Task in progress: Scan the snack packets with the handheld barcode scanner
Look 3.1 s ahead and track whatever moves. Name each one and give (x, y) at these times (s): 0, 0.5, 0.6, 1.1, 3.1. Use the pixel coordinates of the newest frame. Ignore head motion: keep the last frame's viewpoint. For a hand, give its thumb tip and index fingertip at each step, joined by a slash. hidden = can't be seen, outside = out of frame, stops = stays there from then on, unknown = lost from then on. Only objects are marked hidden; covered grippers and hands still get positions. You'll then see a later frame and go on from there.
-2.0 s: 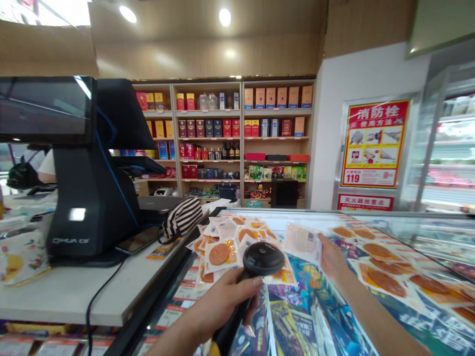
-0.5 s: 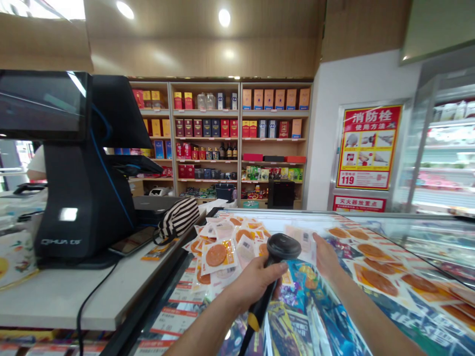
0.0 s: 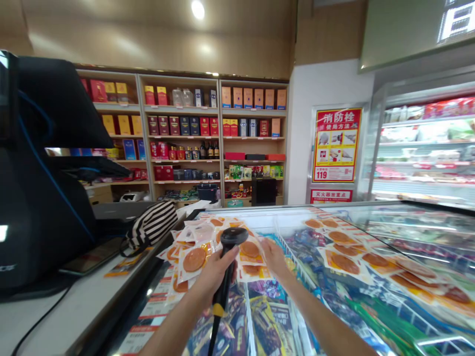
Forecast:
black handheld barcode scanner: (227, 262) (304, 244) (340, 243) (370, 249) (343, 248)
round orange snack packet: (344, 263) (344, 263) (344, 261) (344, 253) (244, 240)
left hand: (238, 245)/(237, 259) (298, 231)/(299, 229) (332, 244)/(328, 233) (345, 262)/(348, 257) (262, 236)/(262, 234)
right hand: (263, 242)/(257, 241) (309, 234)/(297, 232) (338, 229)/(328, 229) (367, 235)/(358, 237) (336, 234)/(334, 240)

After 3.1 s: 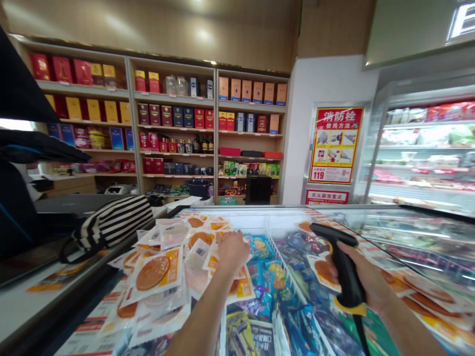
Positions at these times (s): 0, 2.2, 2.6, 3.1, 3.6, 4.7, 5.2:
black handheld barcode scanner: (344, 265) (289, 263) (229, 261) (188, 257) (198, 263) (197, 280) (201, 289)
round orange snack packet: (221, 247) (212, 244) (197, 251) (197, 251) (197, 251) (197, 251) hidden
round orange snack packet: (326, 272) (326, 272) (326, 272) (326, 272) hidden (289, 266) (300, 246)
left hand: (245, 242)/(246, 239) (214, 253)/(222, 237) (226, 253)/(239, 247) (188, 245)/(199, 251) (199, 250)/(204, 268) (206, 264)/(209, 278) (211, 264)/(213, 285)
right hand: (335, 246)/(332, 253) (283, 240)/(279, 251) (226, 246)/(225, 243) (265, 247)/(267, 236) unknown

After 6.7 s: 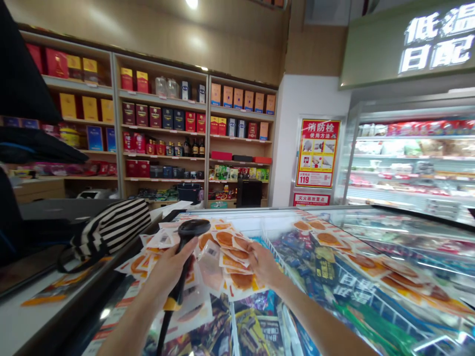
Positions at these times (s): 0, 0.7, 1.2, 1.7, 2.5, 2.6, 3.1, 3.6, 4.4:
black handheld barcode scanner: (184, 257) (215, 265) (219, 271) (222, 273) (227, 280) (226, 280) (228, 279) (224, 283) (230, 285)
round orange snack packet: (242, 244) (252, 246) (252, 246) hidden hidden hidden hidden hidden hidden
round orange snack packet: (329, 240) (315, 242) (306, 243) (307, 239) (300, 241) stops
left hand: (201, 239)/(196, 255) (227, 246)/(225, 267) (229, 247)/(228, 267) (233, 251)/(232, 274) (240, 262)/(236, 284) (240, 262)/(235, 282) (243, 268)/(236, 284) (233, 265)/(232, 285) (243, 264)/(240, 282)

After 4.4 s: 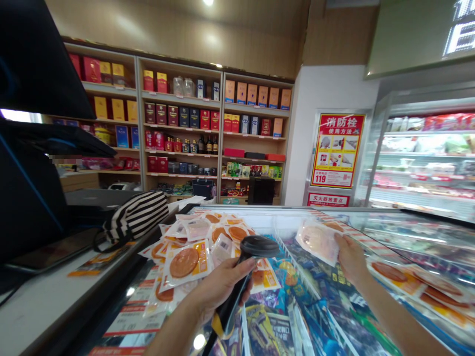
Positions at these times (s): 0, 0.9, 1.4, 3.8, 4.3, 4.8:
black handheld barcode scanner: (242, 277) (238, 277) (245, 282) (225, 252) (234, 272) (230, 270)
round orange snack packet: (318, 241) (304, 249) hidden (267, 234) hidden hidden
left hand: (255, 258)/(252, 275) (249, 253)/(252, 269) (258, 261)/(258, 276) (237, 239)/(235, 252) (247, 253)/(244, 266) (244, 250)/(241, 266)
right hand: (333, 235)/(333, 238) (309, 250)/(307, 246) unknown

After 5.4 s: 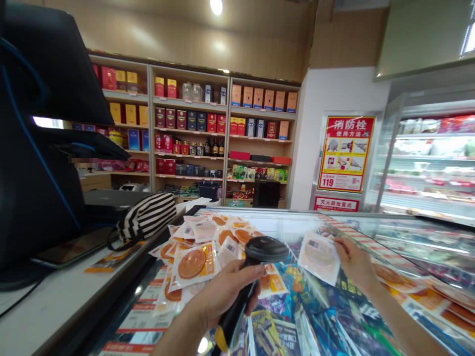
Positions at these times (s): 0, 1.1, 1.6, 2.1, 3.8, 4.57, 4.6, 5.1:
black handheld barcode scanner: (249, 281) (194, 251) (203, 252) (217, 257) (250, 288) (227, 269) (224, 268) (204, 256)
round orange snack packet: (320, 257) (244, 237) (249, 232) (249, 232) (249, 232) hidden hidden hidden
round orange snack packet: (340, 247) (340, 247) (330, 241) hidden hidden (319, 242) (317, 242) (262, 243)
left hand: (264, 267)/(261, 285) (213, 234)/(204, 250) (223, 235)/(213, 250) (234, 242)/(227, 258) (267, 277)/(262, 292) (242, 253)/(239, 265) (238, 250)/(235, 261) (220, 238)/(215, 251)
right hand: (336, 245)/(332, 243) (260, 229)/(257, 232) (325, 245)/(324, 241) unknown

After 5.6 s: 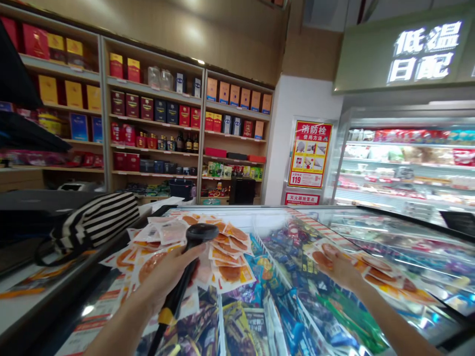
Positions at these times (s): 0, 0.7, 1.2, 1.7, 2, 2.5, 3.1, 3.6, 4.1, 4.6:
black handheld barcode scanner: (189, 264) (207, 276) (210, 279) (190, 263) (156, 257) (161, 256) (185, 263) (205, 274) (210, 276) (196, 267)
round orange snack packet: (307, 249) (289, 233) (279, 234) (282, 234) (256, 233) (239, 232) (239, 232) (239, 232) hidden hidden
round orange snack packet: (317, 253) (317, 253) (317, 253) (317, 253) (317, 253) (317, 253) (314, 249) (289, 236) (273, 236) (273, 236)
left hand: (209, 246)/(200, 261) (221, 254)/(217, 268) (221, 260)/(219, 273) (205, 243)/(202, 257) (178, 235)/(169, 251) (181, 235)/(172, 252) (204, 245)/(197, 260) (220, 254)/(218, 268) (221, 256)/(219, 274) (210, 247)/(207, 260)

